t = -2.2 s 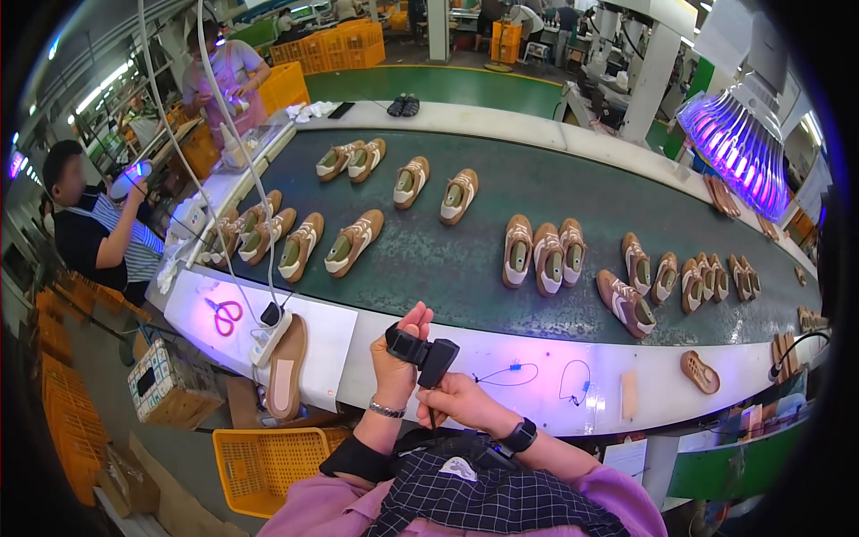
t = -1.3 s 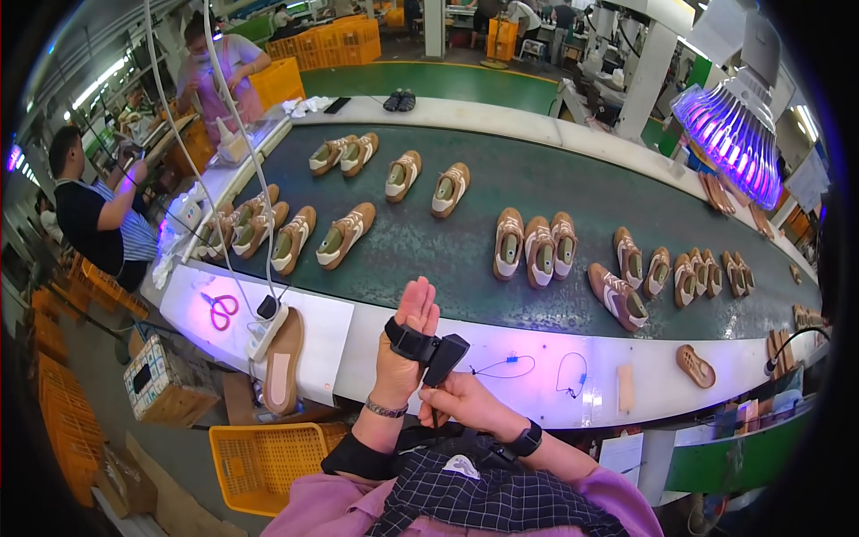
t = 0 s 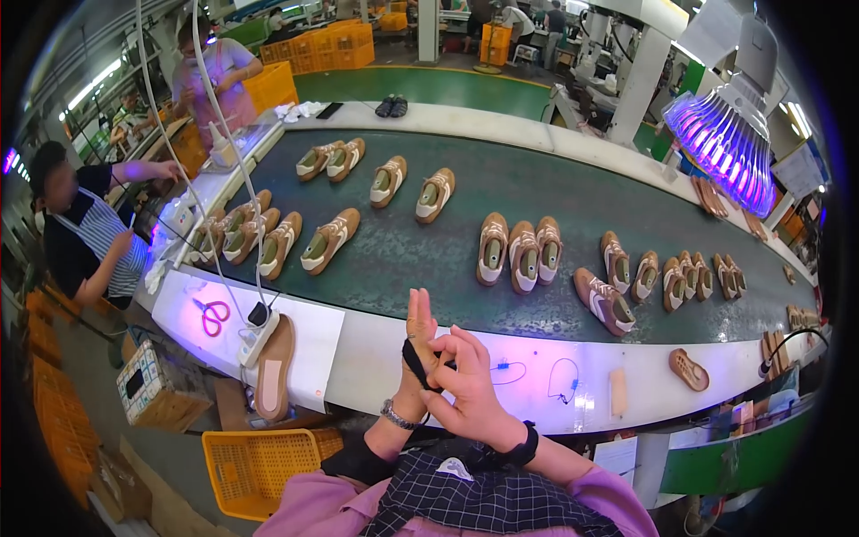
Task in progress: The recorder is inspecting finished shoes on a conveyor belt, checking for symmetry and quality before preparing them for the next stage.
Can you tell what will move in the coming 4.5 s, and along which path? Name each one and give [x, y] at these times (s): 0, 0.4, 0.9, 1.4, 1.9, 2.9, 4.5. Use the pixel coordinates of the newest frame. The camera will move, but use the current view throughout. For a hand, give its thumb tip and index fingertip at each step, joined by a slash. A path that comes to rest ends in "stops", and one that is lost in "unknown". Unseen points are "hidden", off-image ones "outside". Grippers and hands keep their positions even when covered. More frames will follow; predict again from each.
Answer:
left hand: [462, 342]/[422, 295] [484, 324]/[414, 265] [507, 296]/[484, 242] [541, 307]/[534, 276] [523, 260]/[519, 244] [551, 385]/[553, 374] [651, 471]/[680, 456]
right hand: [429, 394]/[438, 386] [439, 381]/[449, 374] [467, 354]/[476, 347] [461, 359]/[469, 355] [476, 361]/[486, 356] [502, 385]/[478, 377] [575, 392]/[566, 390]

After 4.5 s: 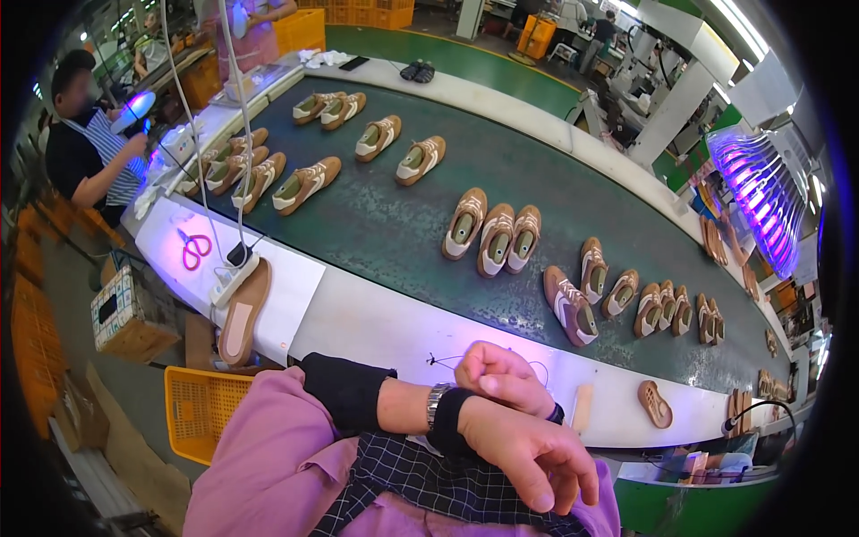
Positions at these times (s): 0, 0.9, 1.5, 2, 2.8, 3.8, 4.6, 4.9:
left hand: [540, 513]/[588, 504] [564, 495]/[594, 495] [573, 488]/[596, 494] [606, 471]/[608, 494] [616, 405]/[612, 401] [581, 298]/[591, 315] [606, 483]/[603, 482] [587, 513]/[585, 506]
right hand: [486, 388]/[477, 383] [490, 407]/[481, 385] [504, 408]/[492, 399] [484, 394]/[479, 391] [468, 381]/[460, 362] [477, 405]/[466, 378] [504, 410]/[494, 407] [508, 432]/[498, 430]

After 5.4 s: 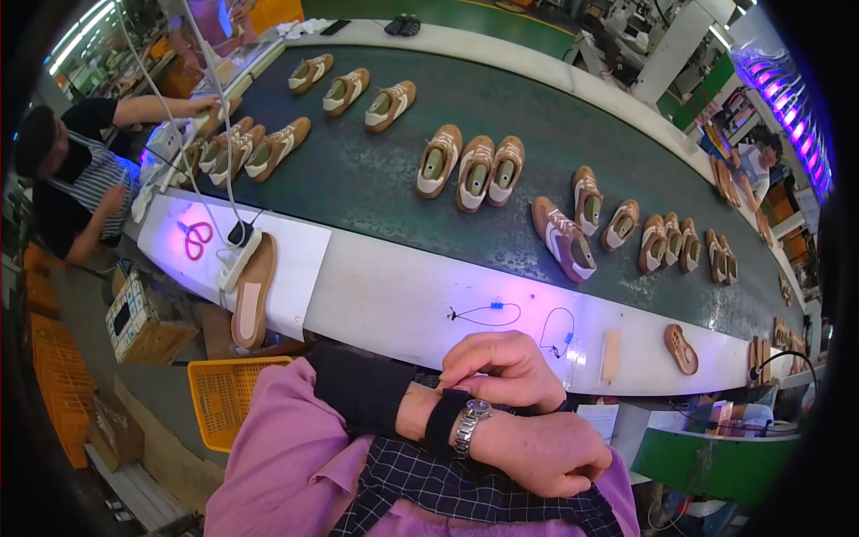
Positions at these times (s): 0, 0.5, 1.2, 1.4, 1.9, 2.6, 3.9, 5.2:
tan sneaker with white stripes: [438, 161] [438, 161] [438, 161] [438, 161] [440, 159] [533, 255] hidden hidden
tan sneaker with white stripes: [474, 173] [474, 173] [474, 173] [474, 173] [474, 173] [478, 165] [508, 268] [544, 308]
left hand: [580, 482]/[579, 476] [590, 454]/[589, 449] [392, 258]/[382, 236] [446, 211]/[431, 188] [439, 181]/[422, 162] [485, 194]/[473, 178] [474, 325]/[486, 246] [540, 281]/[544, 264]
right hand: [468, 388]/[448, 381] [486, 379]/[457, 376] [542, 280]/[535, 274] [520, 265]/[513, 262] [519, 268]/[512, 266] [555, 265]/[513, 258] unknown

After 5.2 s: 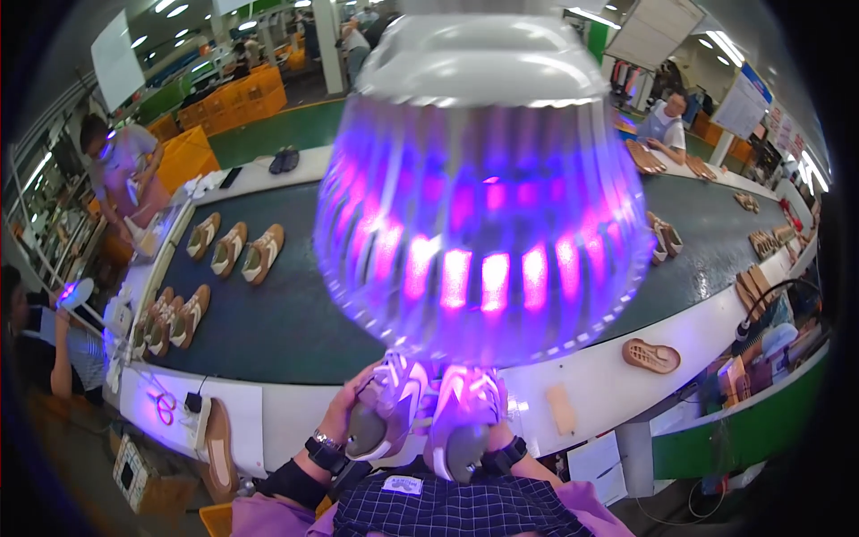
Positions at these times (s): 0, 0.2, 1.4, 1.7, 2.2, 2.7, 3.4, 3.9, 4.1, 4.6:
tan sneaker with white stripes: hidden [446, 378] [459, 364] [460, 363] [468, 365] [437, 387] [370, 231] stops
tan sneaker with white stripes: [387, 409] [387, 371] [345, 364] [347, 363] [340, 368] [306, 319] [302, 315] stops
tan sneaker with white stripes: [362, 280] [362, 280] [362, 280] [362, 280] [362, 280] [362, 280] [362, 280] [381, 288] [437, 316] [542, 384]
left hand: [351, 389]/[380, 368] [356, 368]/[376, 349] [330, 363]/[339, 350] [333, 364]/[342, 352] [332, 368]/[336, 354] [285, 314]/[292, 315] [318, 344]/[293, 324] [314, 342]/[290, 322] [324, 334]/[299, 314] [462, 331]/[418, 335]

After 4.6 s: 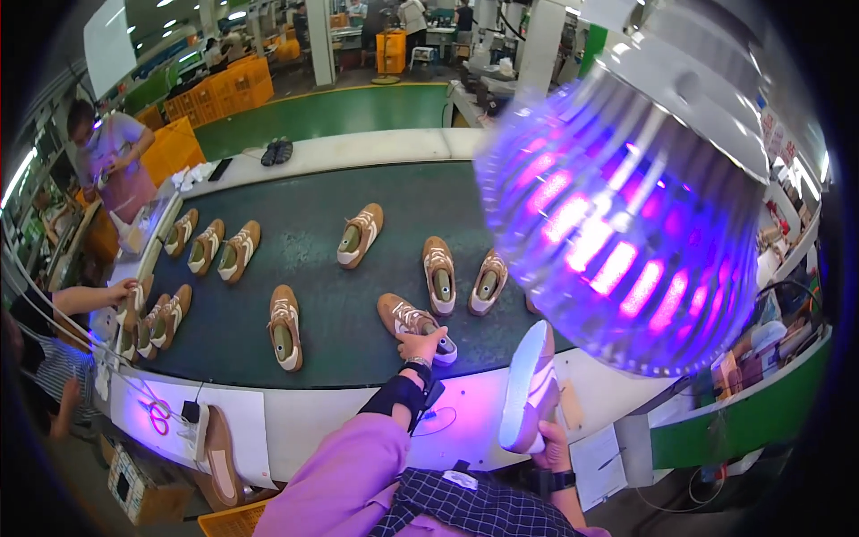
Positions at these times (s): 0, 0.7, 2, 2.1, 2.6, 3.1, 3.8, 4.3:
tan sneaker with white stripes: [529, 389] [448, 377] [437, 331] [424, 347] [436, 349] [475, 379] [488, 363] [490, 364]
tan sneaker with white stripes: [413, 326] [352, 389] [380, 353] [374, 376] [392, 385] [398, 395] [379, 376] [380, 374]
left hand: [444, 331]/[400, 336] [336, 431]/[361, 377] [383, 394]/[367, 337] [355, 394]/[367, 353] [354, 376]/[386, 363] [370, 383]/[387, 365] [350, 376]/[361, 367] [354, 376]/[363, 367]
right hand: [541, 425]/[534, 401] [480, 423]/[469, 380] [468, 407]/[483, 339] [480, 376]/[470, 333] [475, 372]/[457, 339] [494, 362]/[472, 354] [507, 358]/[489, 354] [507, 361]/[492, 355]

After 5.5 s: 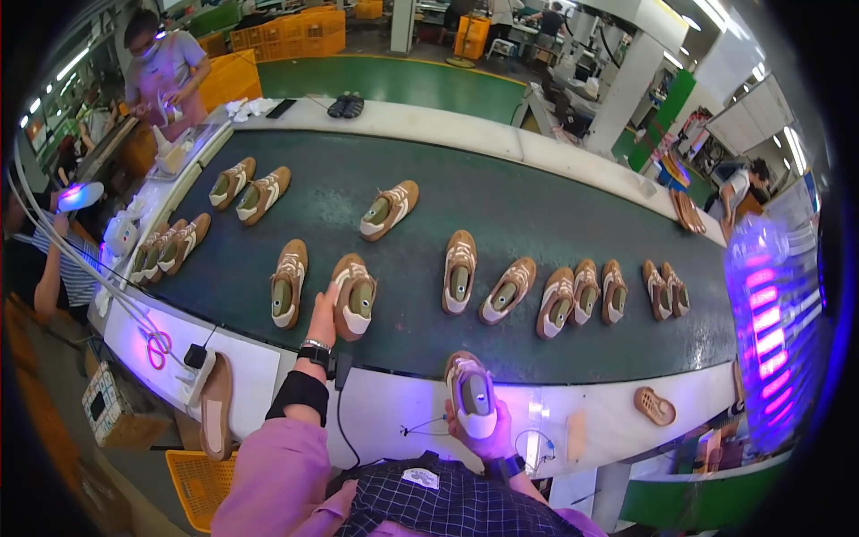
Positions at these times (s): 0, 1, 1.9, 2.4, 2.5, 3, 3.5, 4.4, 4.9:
tan sneaker with white stripes: [471, 393] [428, 218] stops
tan sneaker with white stripes: [459, 270] [467, 269] [571, 422] [589, 431] [595, 425] [588, 397] [599, 389] [572, 407] [543, 415]
tan sneaker with white stripes: [556, 302] [556, 302] [556, 302] [556, 302] [556, 302] [552, 300] [548, 322] [514, 393] [490, 422]
left hand: [339, 290]/[343, 285] [362, 320]/[339, 290] [396, 326]/[376, 297] [540, 342]/[527, 317] [546, 333]/[531, 307] [543, 327]/[526, 298] [526, 346]/[522, 330] [494, 462]/[465, 390] [461, 427]/[465, 379]
right hand: [499, 395]/[460, 391] [463, 290]/[482, 286] [564, 456]/[550, 426] [578, 463]/[570, 439] [586, 460]/[576, 434] [591, 429]/[574, 411] [602, 427]/[581, 403] [555, 459]/[565, 397] [555, 407]/[534, 391]

